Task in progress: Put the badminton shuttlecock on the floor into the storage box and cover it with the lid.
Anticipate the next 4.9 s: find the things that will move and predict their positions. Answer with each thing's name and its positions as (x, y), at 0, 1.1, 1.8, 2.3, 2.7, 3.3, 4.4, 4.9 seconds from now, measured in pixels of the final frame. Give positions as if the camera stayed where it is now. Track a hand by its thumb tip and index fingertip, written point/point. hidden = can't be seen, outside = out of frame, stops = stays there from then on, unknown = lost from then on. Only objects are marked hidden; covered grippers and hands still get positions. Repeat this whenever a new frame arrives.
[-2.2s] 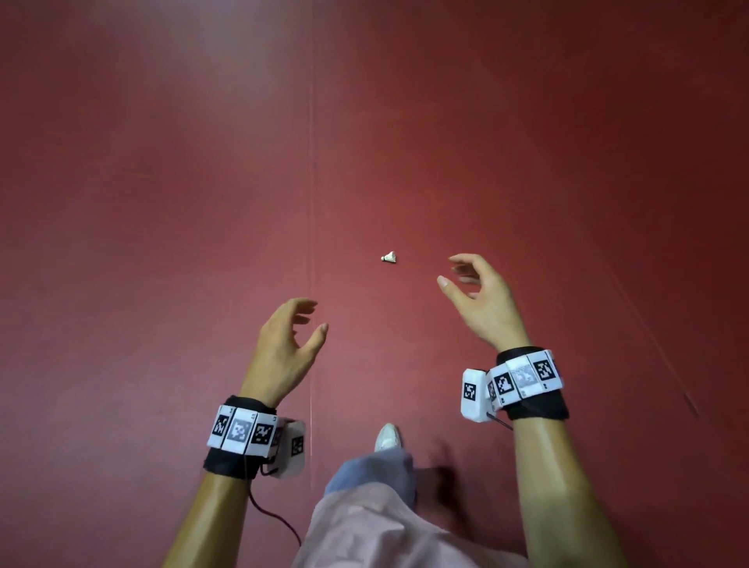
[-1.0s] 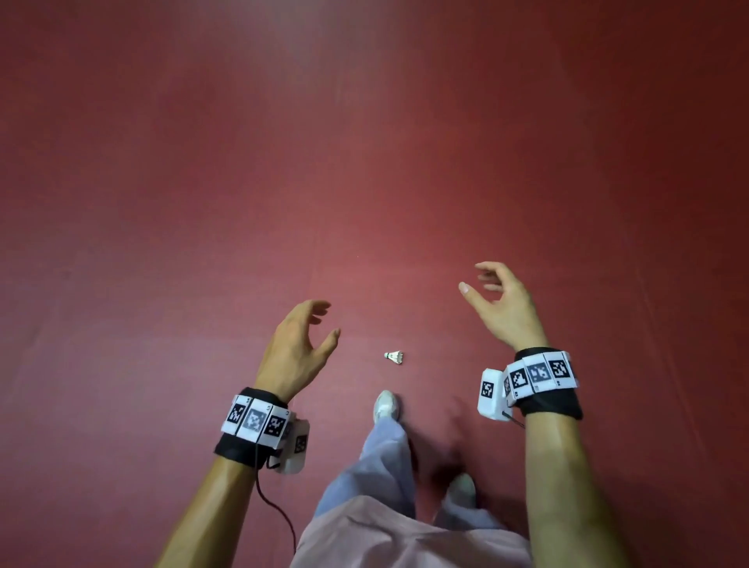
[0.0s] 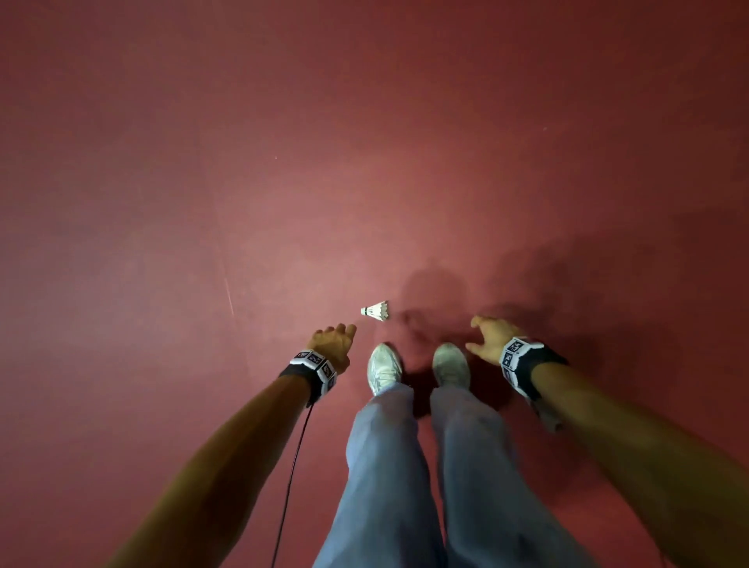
white feather shuttlecock: (376, 312) (389, 317) (276, 556) hidden hidden hidden hidden hidden
left hand: (346, 355)/(349, 328) (380, 329)/(380, 302) outside/(271, 480) unknown
right hand: (463, 345)/(473, 327) (466, 318)/(474, 295) (324, 436)/(314, 367) unknown

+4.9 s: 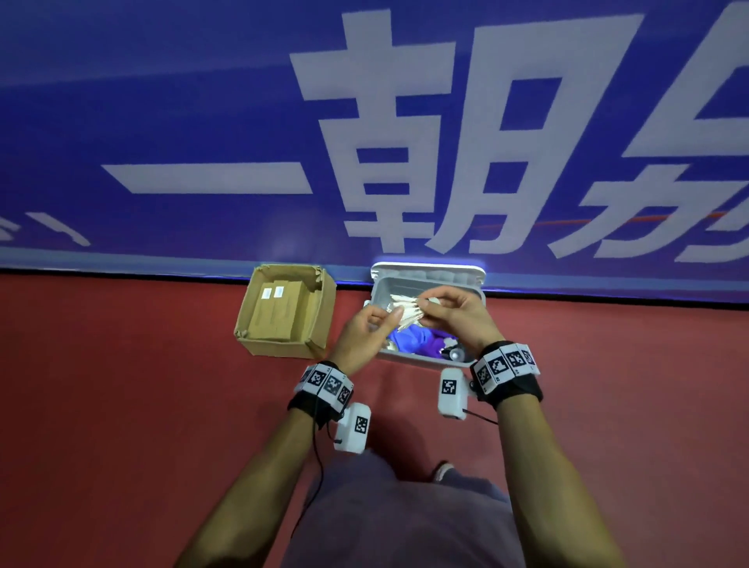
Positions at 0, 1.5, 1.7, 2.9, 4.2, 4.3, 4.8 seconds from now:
white feather shuttlecock: (408, 310) (418, 302) (409, 292) (409, 292) hidden hidden hidden
white plastic storage box lid: (428, 272) (428, 272) (428, 272) (434, 263) (432, 315) (429, 315) (424, 316)
left hand: (402, 310)/(392, 321) (363, 330)/(356, 333) (363, 310)/(360, 313) (357, 253)/(366, 278) (375, 336)/(364, 331) (371, 336)/(361, 331) (366, 341)/(360, 340)
right hand: (420, 305)/(420, 301) (426, 306)/(435, 317) (437, 287)/(446, 280) (440, 264)/(439, 262) (401, 332)/(416, 311) (398, 332)/(413, 311) (393, 338)/(406, 314)

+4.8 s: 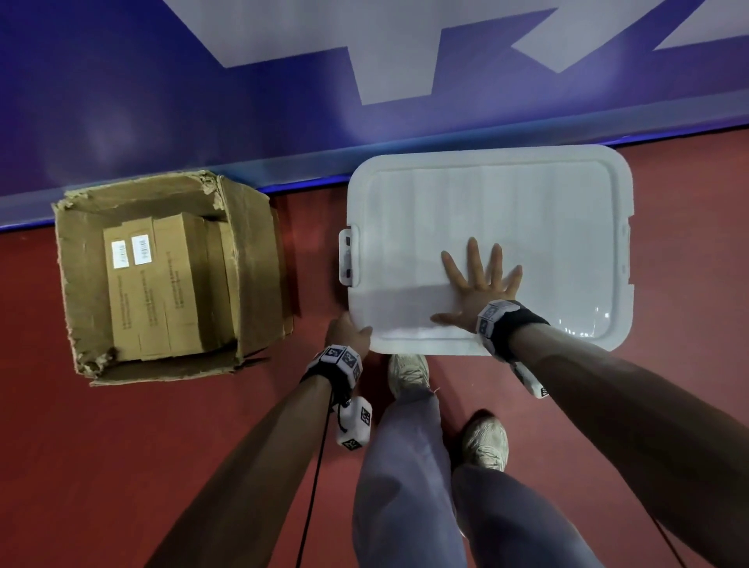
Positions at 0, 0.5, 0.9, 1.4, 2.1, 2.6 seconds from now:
left hand: (369, 331)/(356, 323) (369, 278)/(338, 277) (367, 283)/(359, 283) (358, 289)/(354, 279) (495, 325)/(518, 278) (483, 324)/(516, 281)
right hand: (431, 322)/(448, 256) (430, 329)/(449, 255) (429, 330)/(449, 256) (433, 329)/(451, 256) (576, 269)/(632, 257) (608, 256)/(615, 254)

